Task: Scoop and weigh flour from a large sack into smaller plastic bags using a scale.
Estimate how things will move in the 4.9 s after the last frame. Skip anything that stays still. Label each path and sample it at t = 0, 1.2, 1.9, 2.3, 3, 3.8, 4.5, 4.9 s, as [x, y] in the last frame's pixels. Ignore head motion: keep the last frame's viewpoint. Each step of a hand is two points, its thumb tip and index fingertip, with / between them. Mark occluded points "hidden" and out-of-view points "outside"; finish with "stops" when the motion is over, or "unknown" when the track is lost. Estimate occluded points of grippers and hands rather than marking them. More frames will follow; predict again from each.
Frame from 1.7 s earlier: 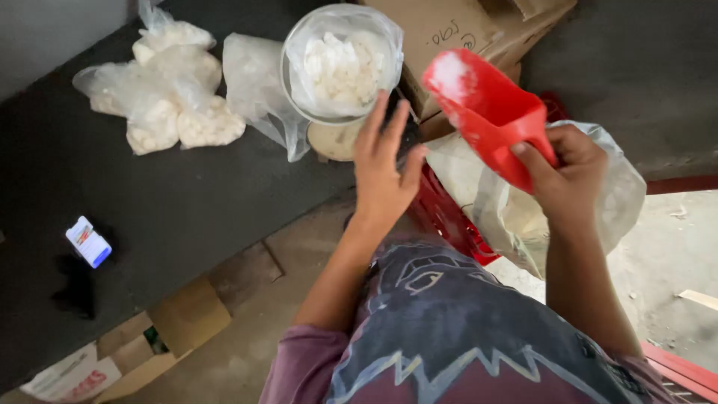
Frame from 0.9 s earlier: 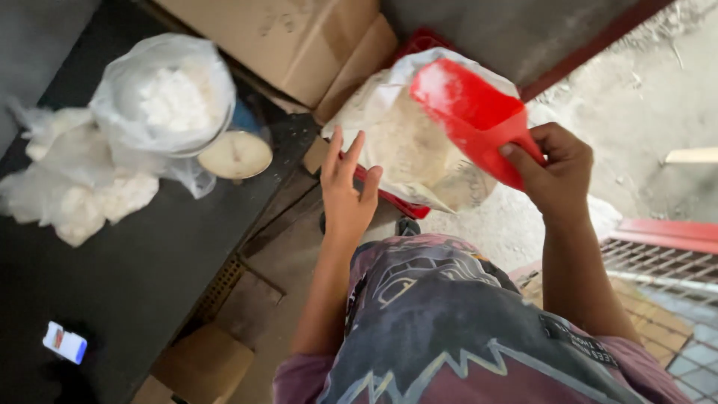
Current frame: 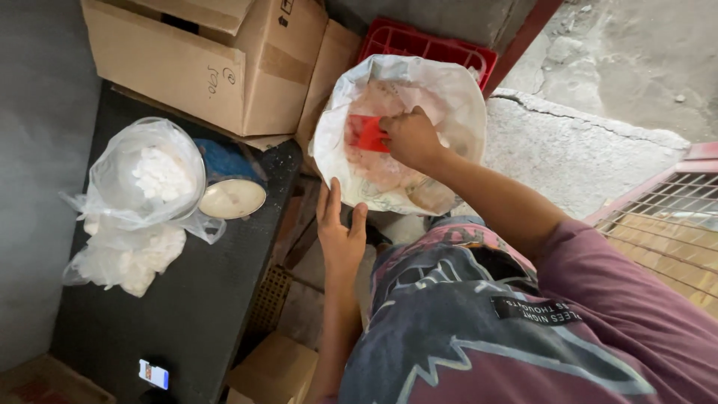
red plastic scoop: [368, 132] [387, 139] [368, 138] [408, 142] [276, 162] [150, 224] [116, 229] [97, 232]
left hand: [363, 204]/[335, 180] [362, 197]/[330, 172] [363, 202]/[333, 178] [347, 196]/[313, 175] [192, 257]/[150, 254] [168, 269]/[123, 267] [150, 273]/[120, 259] [145, 276]/[118, 260]
right hand: [385, 142]/[390, 135] [407, 146]/[414, 137] [386, 145]/[393, 138] [441, 149]/[450, 132] [321, 161]/[329, 146] [172, 217]/[154, 203] [136, 226]/[130, 223] [128, 228]/[121, 227]

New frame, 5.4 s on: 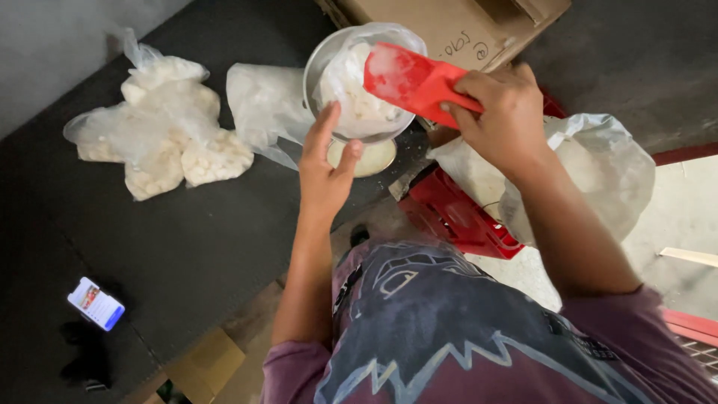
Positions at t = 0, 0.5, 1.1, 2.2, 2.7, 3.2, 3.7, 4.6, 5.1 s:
red plastic scoop: [415, 84] [498, 114] [648, 145] [584, 161] [563, 163] [552, 162] [561, 165] [671, 173] [603, 143]
left hand: [359, 141]/[336, 106] [398, 146]/[376, 114] [554, 195]/[549, 163] [572, 210]/[557, 171] [576, 213]/[561, 174] [581, 210]/[559, 172] [578, 207]/[555, 169] [595, 187]/[585, 151] [502, 175]/[482, 138]
right hand: [448, 110]/[460, 96] [533, 142]/[547, 134] [675, 176]/[683, 182] [600, 172]/[599, 170] [575, 175]/[581, 173] [555, 172]/[564, 169] [568, 174]/[578, 171] [703, 201]/[711, 201] [646, 169]/[663, 164]

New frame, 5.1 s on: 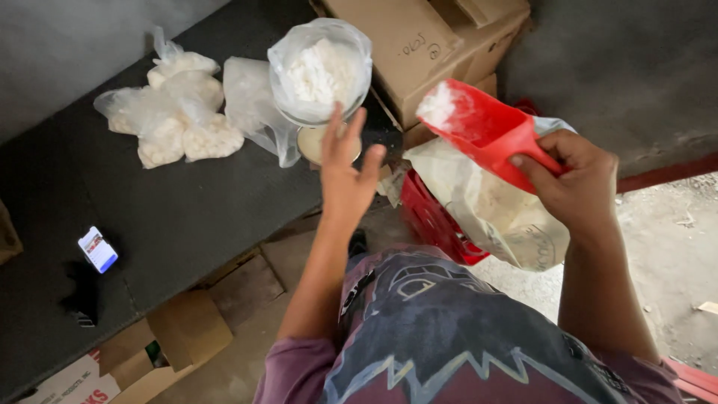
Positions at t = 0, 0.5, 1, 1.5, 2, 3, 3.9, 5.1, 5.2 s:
red plastic scoop: [482, 130] [398, 103] [334, 71] [311, 49] [319, 49] [547, 130] [551, 206] [509, 195] [511, 197]
left hand: [382, 147]/[361, 111] [292, 125]/[267, 92] [284, 117]/[269, 84] [287, 114]/[267, 80] [279, 114]/[260, 80] [429, 138]/[423, 108] [482, 161]/[469, 163] [484, 187]/[473, 172] [492, 191]/[479, 169]
right hand: [519, 156]/[535, 153] [432, 125]/[448, 113] [366, 91]/[371, 78] [324, 86]/[328, 82] [350, 71]/[351, 68] [581, 164]/[595, 166] [565, 230]/[578, 227] [521, 210]/[527, 211] [521, 213]/[529, 213]

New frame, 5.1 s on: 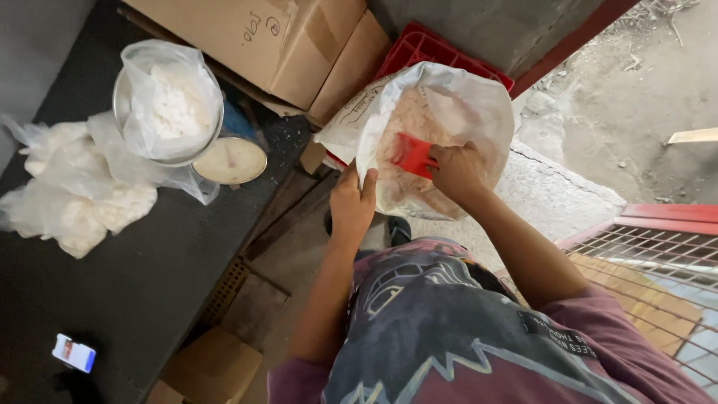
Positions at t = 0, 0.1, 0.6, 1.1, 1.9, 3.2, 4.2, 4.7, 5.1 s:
red plastic scoop: [414, 156] [417, 157] [446, 159] [463, 154] [343, 131] [150, 116] [309, 109] [453, 111] [466, 139]
left hand: [374, 170]/[362, 157] [381, 173]/[365, 153] [348, 182]/[331, 161] [294, 188]/[270, 172] [159, 162]/[127, 145] [155, 180]/[114, 155] [219, 165]/[196, 144] [361, 156]/[358, 130] [391, 177]/[385, 148]
right hand: [431, 166]/[437, 163] [432, 168]/[440, 164] [477, 174]/[485, 167] [498, 169]/[507, 165] [392, 150]/[401, 142] [188, 122]/[185, 121] [348, 124]/[359, 121] [484, 135]/[497, 138] [497, 159]/[506, 159]

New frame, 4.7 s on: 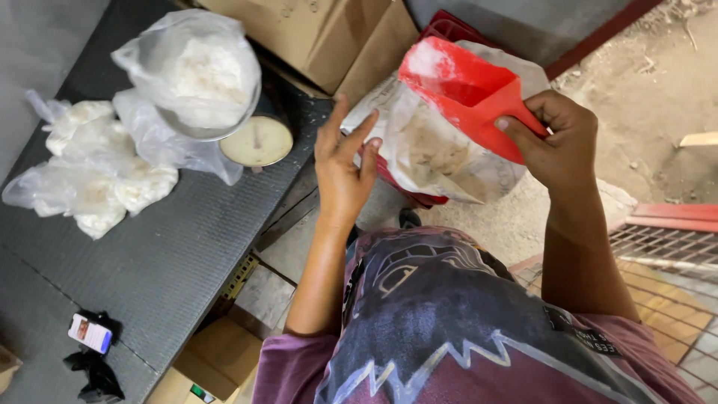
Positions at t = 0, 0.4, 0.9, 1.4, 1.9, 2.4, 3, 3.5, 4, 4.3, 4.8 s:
red plastic scoop: [471, 95] [482, 126] [428, 130] [419, 128] [458, 139] [466, 126] [306, 127] [198, 109] [134, 108] [131, 80] [148, 96]
left hand: [377, 142]/[374, 114] [405, 165]/[400, 134] [405, 178]/[402, 144] [414, 177]/[409, 144] [411, 174]/[407, 141] [365, 150]/[349, 116] [224, 167]/[182, 142] [161, 146]/[130, 124] [158, 149]/[122, 124] [160, 151]/[123, 124] [160, 153]/[117, 125]
right hand: [503, 120]/[516, 123] [513, 146]/[523, 145] [442, 144]/[445, 135] [433, 143]/[437, 135] [481, 156]/[490, 147] [507, 144]/[516, 136] [347, 138]/[357, 128] [233, 113]/[240, 98] [158, 123]/[161, 116] [163, 110]/[169, 103] [192, 101]/[173, 89]

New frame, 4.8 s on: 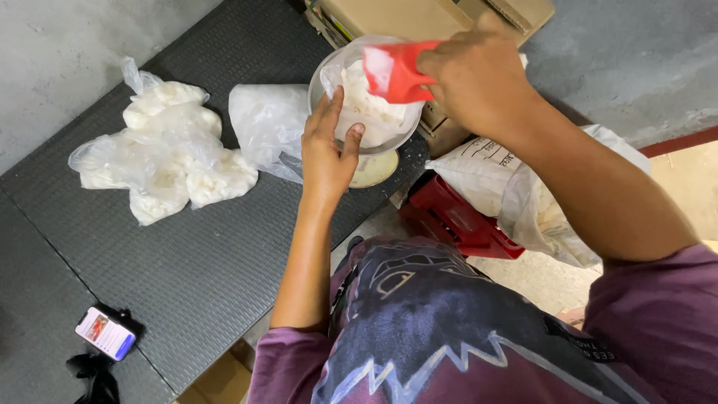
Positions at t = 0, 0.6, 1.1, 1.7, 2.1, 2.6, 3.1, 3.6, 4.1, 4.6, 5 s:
red plastic scoop: [398, 72] [462, 99] [573, 131] [641, 181] [582, 189] [574, 185] [643, 211] [632, 165] [529, 82] [446, 72] [457, 69]
left hand: [360, 126]/[338, 87] [396, 132]/[373, 95] [516, 161]/[510, 124] [565, 175]/[573, 145] [578, 197]/[581, 162] [579, 195]/[584, 159] [580, 185]/[585, 148] [459, 133]/[464, 95] [401, 129]/[381, 93] stops
right hand: [438, 89]/[430, 74] [499, 116]/[508, 115] [605, 151]/[614, 151] [675, 204]/[688, 202] [590, 203]/[597, 197] [585, 200]/[590, 189] [692, 227]/[698, 219] [695, 183]/[704, 180] [574, 95]/[588, 81] [473, 90]/[470, 85] [494, 88]/[503, 79]

